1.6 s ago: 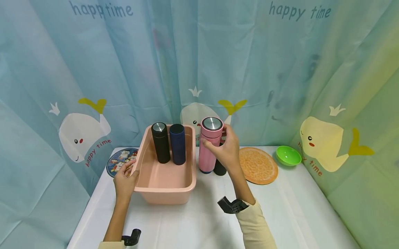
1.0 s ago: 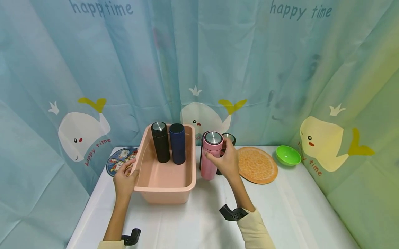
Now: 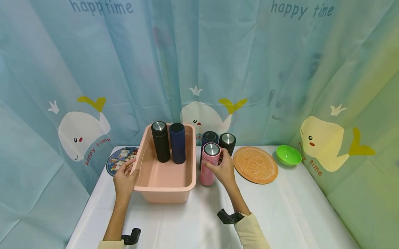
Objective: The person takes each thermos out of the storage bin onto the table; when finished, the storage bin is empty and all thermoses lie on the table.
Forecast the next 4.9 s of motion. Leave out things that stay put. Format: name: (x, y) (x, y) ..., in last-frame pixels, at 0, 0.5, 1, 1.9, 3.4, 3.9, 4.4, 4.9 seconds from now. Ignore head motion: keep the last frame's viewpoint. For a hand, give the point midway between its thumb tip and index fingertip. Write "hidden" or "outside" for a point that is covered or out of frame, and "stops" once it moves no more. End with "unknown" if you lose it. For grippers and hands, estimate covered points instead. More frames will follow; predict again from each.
right hand: (218, 155) (218, 156) (218, 156) (218, 157) (219, 139) (201, 137) (186, 147) (186, 142)

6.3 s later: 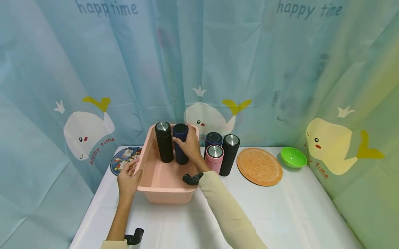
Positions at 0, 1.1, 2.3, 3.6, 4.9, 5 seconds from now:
navy blue thermos: (181, 144) (181, 144) (181, 149) (176, 143) (207, 160) (208, 162)
right hand: (189, 131) (188, 132) (186, 135) (181, 125) (215, 141) (216, 143)

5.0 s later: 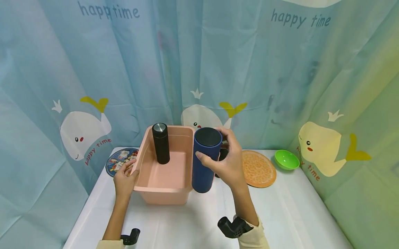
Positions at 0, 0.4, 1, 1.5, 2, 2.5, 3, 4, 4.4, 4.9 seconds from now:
navy blue thermos: (205, 160) (214, 167) (229, 167) (231, 168) (228, 167) stops
right hand: (213, 143) (224, 149) (238, 153) (240, 156) (238, 158) (236, 157) (235, 157) (235, 157) (236, 157) (238, 154)

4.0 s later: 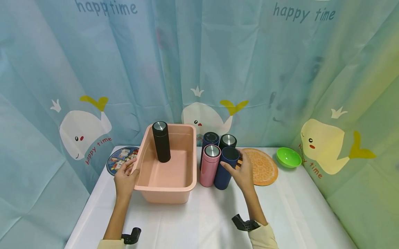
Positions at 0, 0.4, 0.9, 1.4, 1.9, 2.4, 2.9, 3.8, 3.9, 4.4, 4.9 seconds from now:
right hand: (236, 156) (237, 155) (239, 153) (244, 145) (230, 136) (203, 138) (185, 148) (176, 137) (175, 135) (171, 132) (170, 131)

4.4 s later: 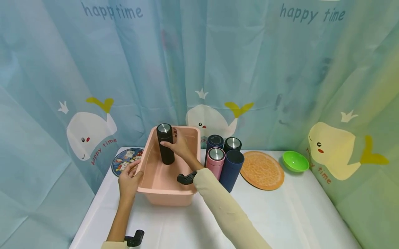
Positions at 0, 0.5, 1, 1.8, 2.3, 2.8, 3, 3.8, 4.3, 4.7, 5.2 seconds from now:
black thermos with steel lid: (166, 144) (166, 144) (166, 143) (166, 143) (166, 144) (167, 145) (168, 146) (166, 140) (166, 134) (168, 132) (175, 136)
right hand: (175, 134) (174, 133) (173, 134) (173, 134) (173, 135) (173, 136) (174, 136) (173, 129) (173, 122) (174, 118) (182, 122)

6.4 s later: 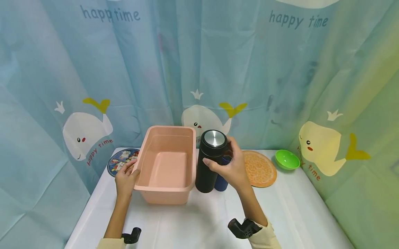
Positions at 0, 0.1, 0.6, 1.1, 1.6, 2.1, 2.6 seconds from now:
black thermos with steel lid: (210, 161) (213, 163) (217, 176) (214, 183) (212, 182) stops
right hand: (220, 149) (223, 152) (226, 167) (222, 175) stops

